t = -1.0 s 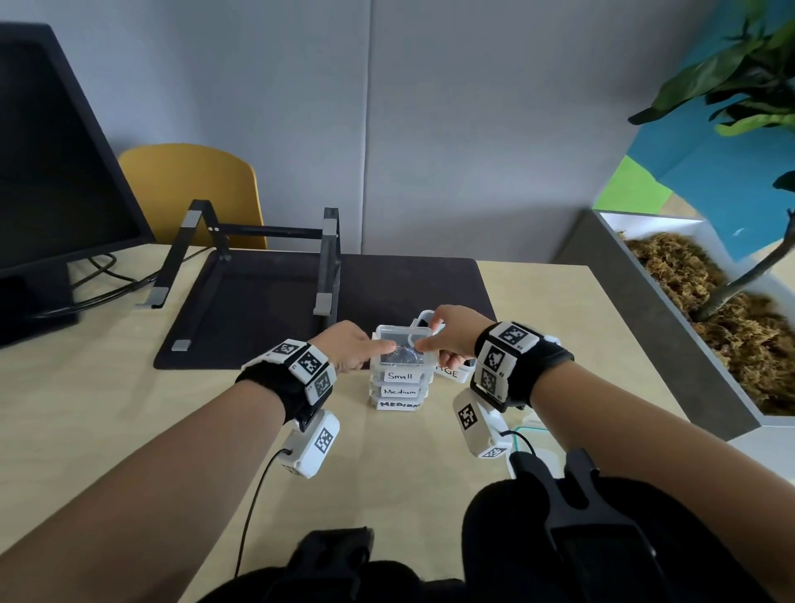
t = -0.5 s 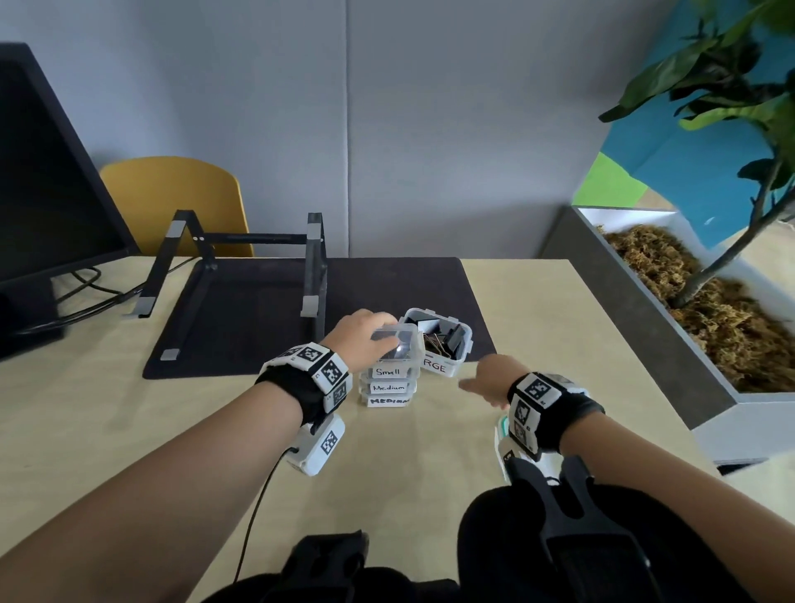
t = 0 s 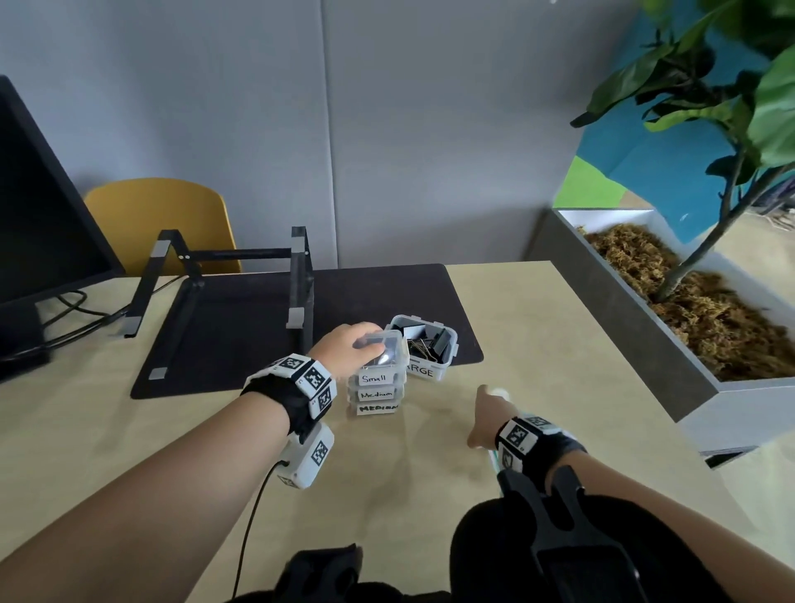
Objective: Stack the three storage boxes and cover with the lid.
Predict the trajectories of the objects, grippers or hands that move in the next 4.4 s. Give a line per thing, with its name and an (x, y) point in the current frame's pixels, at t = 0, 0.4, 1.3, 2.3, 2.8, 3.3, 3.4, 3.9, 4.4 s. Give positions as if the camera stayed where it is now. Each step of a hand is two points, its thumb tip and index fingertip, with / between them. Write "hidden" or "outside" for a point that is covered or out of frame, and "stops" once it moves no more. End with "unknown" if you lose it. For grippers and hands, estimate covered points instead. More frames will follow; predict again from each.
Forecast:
clear teal-rimmed lid with yellow sticker: (472, 368) (452, 317) (414, 305) (414, 307) (414, 311) (415, 314) (414, 313) stops
left hand: (382, 344)/(384, 334) (393, 315)/(399, 296) (398, 325)/(385, 325) (391, 334)/(384, 327) stops
right hand: (474, 443)/(484, 404) (466, 316)/(458, 309) (447, 351)/(459, 350) (434, 347)/(457, 341) (433, 344)/(458, 341) (431, 346)/(449, 341) (429, 347)/(444, 317) (406, 369)/(422, 311) (406, 369)/(420, 317)

